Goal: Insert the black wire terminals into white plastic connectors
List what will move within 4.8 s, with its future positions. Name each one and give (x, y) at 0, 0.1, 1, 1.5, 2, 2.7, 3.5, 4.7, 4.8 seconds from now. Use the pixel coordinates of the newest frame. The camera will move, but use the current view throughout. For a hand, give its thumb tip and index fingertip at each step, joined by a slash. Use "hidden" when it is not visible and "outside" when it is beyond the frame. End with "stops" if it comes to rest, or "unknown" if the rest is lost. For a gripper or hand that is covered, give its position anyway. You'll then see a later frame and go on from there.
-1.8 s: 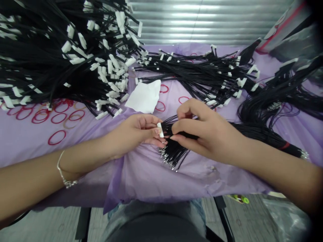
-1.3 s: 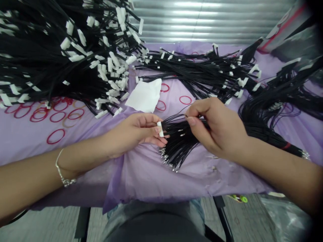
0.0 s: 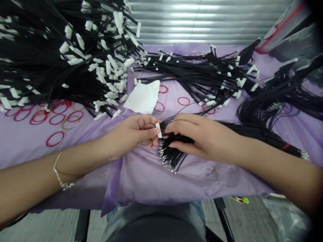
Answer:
black wire harness with wide white connector: (162, 130) (163, 130) (162, 132) (163, 123) (172, 109) (169, 120) (168, 130) (170, 136) (170, 136)
left hand: (163, 132)/(165, 131) (162, 132)/(164, 131) (162, 134)/(165, 132) (161, 127)/(166, 116) (165, 115)/(173, 101) (168, 123)/(167, 125) (169, 133)/(173, 140) (169, 140)/(176, 144) (169, 140)/(176, 145)
right hand: (173, 144)/(166, 135) (175, 141)/(169, 139) (174, 135)/(175, 139) (178, 130)/(174, 126) (178, 136)/(169, 129) (179, 141)/(174, 145) (176, 128)/(190, 122) (177, 133)/(191, 133) (176, 133)/(192, 133)

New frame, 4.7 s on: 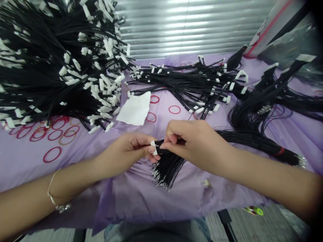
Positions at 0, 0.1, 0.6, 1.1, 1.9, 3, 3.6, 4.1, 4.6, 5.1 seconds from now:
black wire harness with wide white connector: (157, 146) (157, 146) (156, 147) (157, 147) (157, 150) (157, 147) (157, 148) (156, 149) (154, 136) (155, 141)
left hand: (157, 150)/(164, 154) (157, 150)/(164, 155) (156, 150)/(162, 156) (157, 150)/(161, 155) (157, 152)/(161, 158) (156, 148)/(161, 153) (158, 151)/(164, 157) (159, 151)/(161, 157) (153, 135)/(156, 133) (156, 141)/(157, 137)
right hand: (165, 142)/(176, 142) (164, 142)/(177, 142) (163, 143)/(177, 146) (169, 143)/(170, 144) (167, 146)/(171, 150) (168, 143)/(171, 141) (165, 146)/(170, 145) (161, 144)/(168, 150) (162, 155)/(163, 159) (166, 142)/(168, 145)

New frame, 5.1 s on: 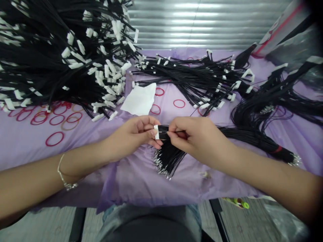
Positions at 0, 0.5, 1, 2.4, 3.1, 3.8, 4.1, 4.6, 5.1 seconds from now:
black wire harness with wide white connector: (161, 132) (162, 132) (161, 132) (160, 125) (160, 132) (160, 131) (159, 131) (159, 131) (159, 122)
left hand: (162, 132)/(162, 128) (162, 132)/(162, 128) (162, 133)/(162, 131) (160, 124)/(164, 126) (160, 132)/(164, 131) (160, 131)/(163, 129) (161, 131)/(163, 130) (161, 132)/(164, 130) (158, 122)/(160, 120)
right hand: (172, 133)/(173, 137) (172, 131)/(174, 134) (167, 131)/(168, 136) (170, 139)/(167, 143) (172, 129)/(171, 132) (168, 131)/(168, 133) (171, 129)/(172, 133) (166, 131)/(167, 135) (168, 136)/(164, 136)

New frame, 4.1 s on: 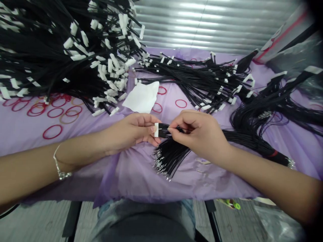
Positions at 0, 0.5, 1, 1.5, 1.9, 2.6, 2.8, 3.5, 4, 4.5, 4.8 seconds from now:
black wire harness with wide white connector: (161, 130) (161, 130) (162, 121) (161, 123) (161, 125) (161, 125) (161, 127) (161, 127) (161, 123) (161, 127) (160, 126)
left hand: (163, 130)/(165, 129) (163, 131)/(166, 129) (161, 121)/(163, 119) (162, 122)/(162, 121) (161, 126)/(162, 123) (161, 126)/(163, 123) (160, 126)/(163, 125) (162, 127)/(165, 126) (159, 122)/(162, 122) (160, 125)/(164, 127) (161, 125)/(164, 126)
right hand: (173, 129)/(174, 132) (168, 130)/(168, 134) (169, 135)/(165, 135) (174, 131)/(170, 135) (172, 130)/(172, 134) (173, 130)/(175, 134) (171, 131)/(172, 135) (167, 131)/(167, 135) (169, 145)/(169, 145) (169, 132)/(171, 136) (169, 131)/(170, 135)

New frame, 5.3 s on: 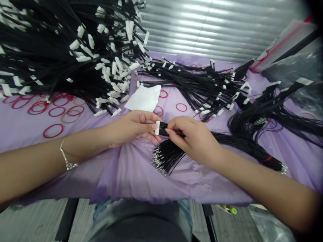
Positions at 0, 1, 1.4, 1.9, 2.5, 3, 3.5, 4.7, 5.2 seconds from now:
black wire harness with wide white connector: (161, 128) (161, 124) (161, 127) (161, 128) (161, 128) (172, 127) (202, 112) outside outside
left hand: (162, 127)/(165, 127) (160, 125)/(164, 123) (160, 126)/(165, 123) (162, 127)/(165, 125) (162, 128)/(165, 128) (165, 123)/(166, 120) (176, 108)/(177, 103) (199, 164)/(197, 131) unknown
right hand: (169, 131)/(170, 134) (169, 143)/(170, 147) (174, 139)/(176, 144) (171, 134)/(172, 138) (169, 133)/(171, 139) (188, 111)/(179, 111) (231, 98)/(225, 99) outside (304, 60)/(294, 65)

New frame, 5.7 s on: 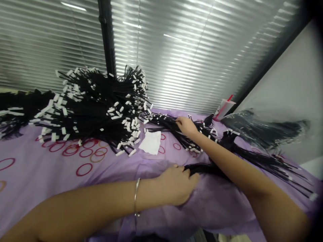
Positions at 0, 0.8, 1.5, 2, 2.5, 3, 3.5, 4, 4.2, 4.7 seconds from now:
bundle of black terminal wires with red rubber band: (204, 169) (204, 169) (204, 169) (204, 169) (204, 169) (203, 166) (206, 170) (209, 151) (204, 146) (195, 163)
black wire harness with small white connector: hidden (175, 150) (174, 145) (177, 150) (178, 154) (180, 154) (181, 155) (188, 164) (203, 188) (213, 199)
thin black wire harness with white connector: hidden (166, 145) (171, 140) (172, 144) (172, 150) stops
left hand: (192, 192)/(197, 177) (160, 140)/(164, 150) (158, 134)/(166, 138) (168, 142)/(172, 150) (164, 150)/(165, 156) (165, 150)/(164, 157) (165, 150)/(165, 157) (175, 167)/(175, 176) (202, 238)/(208, 221) outside/(219, 227)
right hand: (174, 124)/(174, 120) (187, 147)/(183, 146) (177, 173)/(174, 174) (178, 173)/(175, 175) (179, 173)/(177, 175) (189, 194)/(180, 182) (196, 191)/(192, 190) (198, 159)/(198, 154) (195, 152)/(194, 150) (186, 177)/(175, 154)

